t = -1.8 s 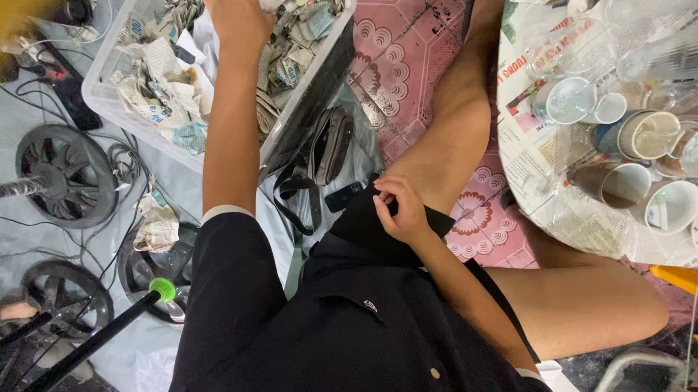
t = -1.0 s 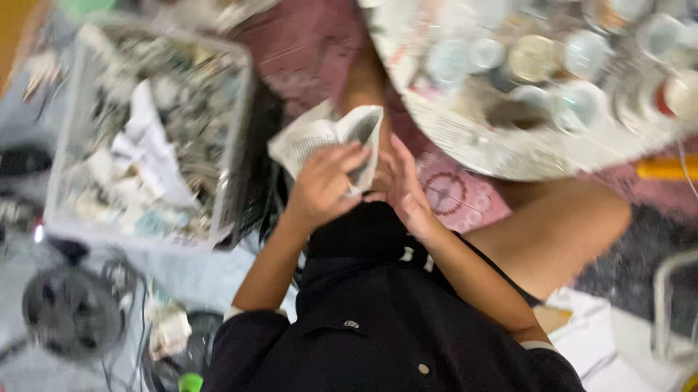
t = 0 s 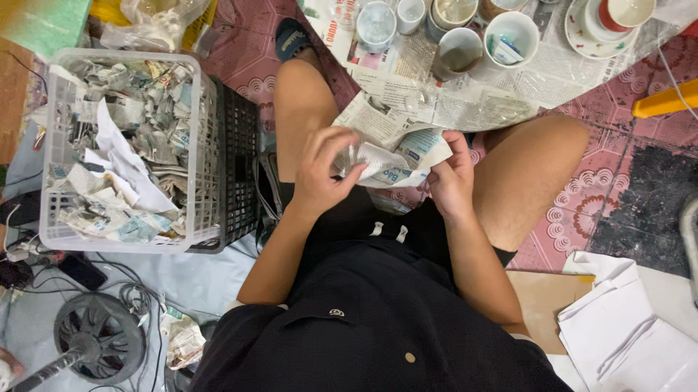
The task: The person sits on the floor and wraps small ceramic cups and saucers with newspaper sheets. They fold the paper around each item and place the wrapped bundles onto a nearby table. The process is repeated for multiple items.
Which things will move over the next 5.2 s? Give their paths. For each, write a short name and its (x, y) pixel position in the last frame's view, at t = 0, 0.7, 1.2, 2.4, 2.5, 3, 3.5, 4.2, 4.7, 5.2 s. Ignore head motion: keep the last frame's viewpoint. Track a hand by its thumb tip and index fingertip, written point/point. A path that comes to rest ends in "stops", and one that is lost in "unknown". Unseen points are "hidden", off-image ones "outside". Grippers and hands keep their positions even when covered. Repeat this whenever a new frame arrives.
large Saigon newspaper sheet: (393, 147) (365, 197) (326, 183) (311, 120) (298, 129) (311, 124) (314, 137) (326, 118) (324, 138) (334, 188)
tall clear drinking glass: outside outside outside outside outside outside outside outside outside (345, 95)
left hand: (366, 167)/(359, 147) (320, 177)/(313, 173) (287, 104)/(278, 84) (235, 92)/(205, 77) (276, 117)/(262, 95) (353, 145)/(345, 93) (358, 122)/(355, 78) (366, 111)/(365, 74) (361, 123)/(358, 83) (375, 189)/(370, 146)
right hand: (429, 157)/(438, 141) (412, 173)/(406, 160) (383, 179)/(378, 173) (376, 214)/(355, 206) (372, 215)/(347, 209) (351, 186)/(339, 153) (387, 93)/(377, 63) outside outside (351, 125)/(377, 45)

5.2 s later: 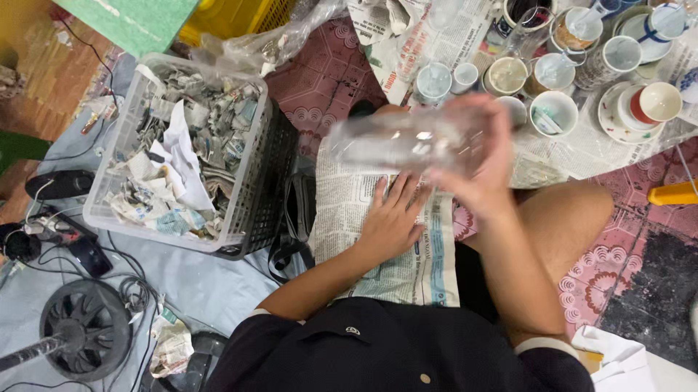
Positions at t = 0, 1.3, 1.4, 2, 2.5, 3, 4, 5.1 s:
large Saigon newspaper sheet: (384, 223) (379, 225) (379, 228) (378, 226) (377, 223) (366, 213) (351, 224) (362, 212)
tall clear drinking glass: (409, 142) (383, 158) (383, 160) (375, 177) (375, 169) (376, 165) hidden hidden
left hand: (422, 231)/(426, 190) (371, 189)/(371, 126) (370, 193)/(372, 139) (365, 194)/(367, 155) (365, 186)/(372, 146) (359, 171)/(372, 144) (353, 189)/(360, 140) (358, 203)/(361, 158)
right hand: (434, 171)/(470, 108) (391, 188)/(411, 143) (391, 190)/(410, 148) (418, 150)/(440, 115) (440, 148)/(437, 143) (425, 157)/(434, 149) (385, 196)/(385, 157) (377, 202)/(377, 154)

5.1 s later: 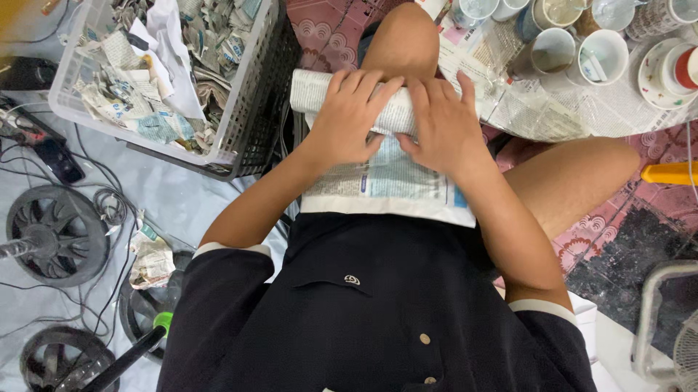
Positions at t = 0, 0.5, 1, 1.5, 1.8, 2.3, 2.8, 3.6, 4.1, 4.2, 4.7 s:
large Saigon newspaper sheet: (384, 147) (382, 155) (390, 177) (393, 194) (390, 205) (396, 200) (369, 204) (403, 191) (557, 86) (594, 58) outside
left hand: (380, 137)/(396, 82) (377, 153)/(384, 98) (372, 173)/(379, 132) (368, 210)/(380, 164) (369, 217)/(385, 180) (365, 229)/(369, 185) (361, 226)/(363, 181) (393, 216)/(401, 165) (500, 49)/(514, 43) (526, 13)/(540, 15) outside
right hand: (401, 139)/(413, 81) (392, 158)/(402, 99) (390, 191)/(398, 133) (412, 221)/(418, 166) (427, 222)/(430, 182) (440, 200)/(442, 188) (401, 215)/(382, 197) (401, 211)/(421, 166) (547, 144)/(599, 119) (579, 125)/(639, 99) outside

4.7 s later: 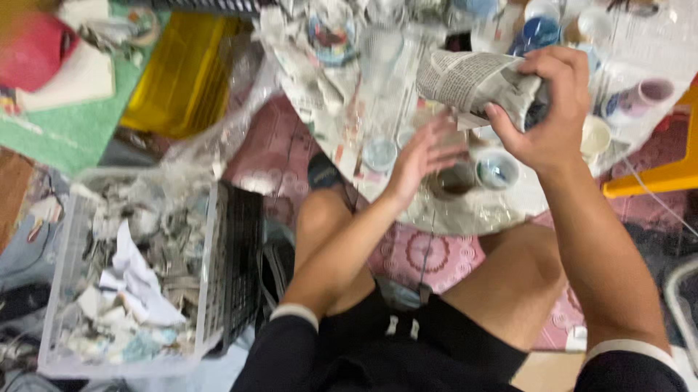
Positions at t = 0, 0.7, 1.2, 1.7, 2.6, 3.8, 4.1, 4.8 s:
large Saigon newspaper sheet: (480, 85) outside outside outside hidden hidden hidden hidden
small torn newspaper piece with photo: hidden hidden hidden hidden hidden (203, 180) (199, 187) (223, 298)
left hand: (427, 126)/(446, 114) (458, 132)/(457, 108) (452, 131)/(452, 103) (441, 132)/(440, 104) (229, 243)/(228, 233) (212, 190)/(197, 182) (195, 191)/(192, 190) (215, 299)/(199, 288)
right hand: (494, 102)/(526, 72) (396, 5)/outside (407, 14)/outside outside (259, 301)/(243, 274) (275, 291)/(261, 269) (278, 285)/(264, 263) (268, 289)/(254, 279)

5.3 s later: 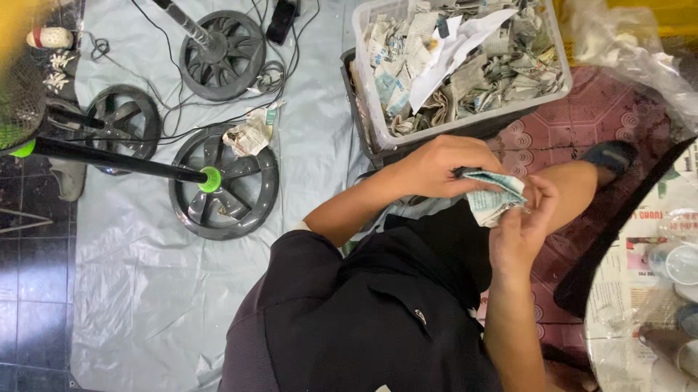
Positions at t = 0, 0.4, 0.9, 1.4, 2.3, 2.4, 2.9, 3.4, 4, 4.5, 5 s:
small torn newspaper piece with photo: (493, 194) (506, 199) (556, 255) (573, 273) (570, 258) (564, 261) (593, 201) (567, 253) (549, 255) (544, 249) (575, 246)
left hand: (492, 191)/(496, 177) (519, 186)/(527, 176) (561, 258)/(592, 215) (543, 247)/(573, 227) (532, 269)/(553, 247) (533, 255)/(544, 239) (524, 166)/(535, 159) (523, 223)/(540, 220) (516, 189)/(511, 195) (522, 193)/(519, 190) (615, 190)/(621, 170)
right hand: (506, 204)/(529, 180) (501, 223)/(511, 214) (552, 269)/(562, 274) (576, 306)/(576, 309) (564, 304)/(568, 299) (566, 308)/(569, 303) (555, 298)/(570, 300) (580, 308)/(579, 292) (600, 322)/(592, 314) (577, 301)/(590, 299) (539, 303)/(543, 301)

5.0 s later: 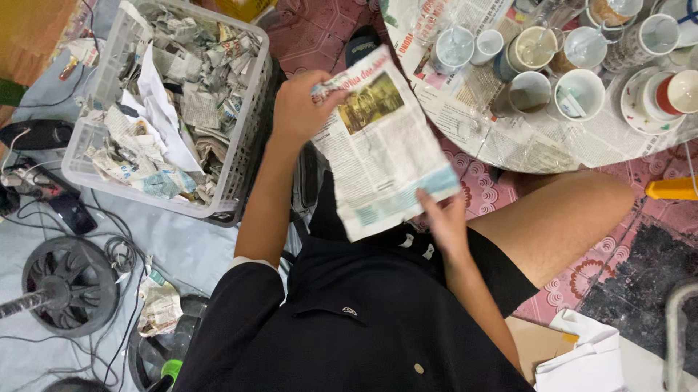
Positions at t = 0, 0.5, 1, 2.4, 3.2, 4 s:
small torn newspaper piece with photo: (382, 144) (397, 182) (402, 176) (390, 184) (386, 196) (365, 189)
small clear glass: (464, 16) hidden hidden (405, 131) (399, 134) (387, 142)
left hand: (344, 95)/(330, 82) (412, 176)/(415, 127) (416, 190)/(422, 131) (382, 181)/(382, 157) (398, 145)/(387, 121) (366, 145)/(370, 130)
right hand: (419, 193)/(422, 186) (490, 148)/(507, 122) (453, 66)/(463, 31) (411, 143)/(426, 125) (404, 144)/(416, 139) (394, 152)/(400, 125)

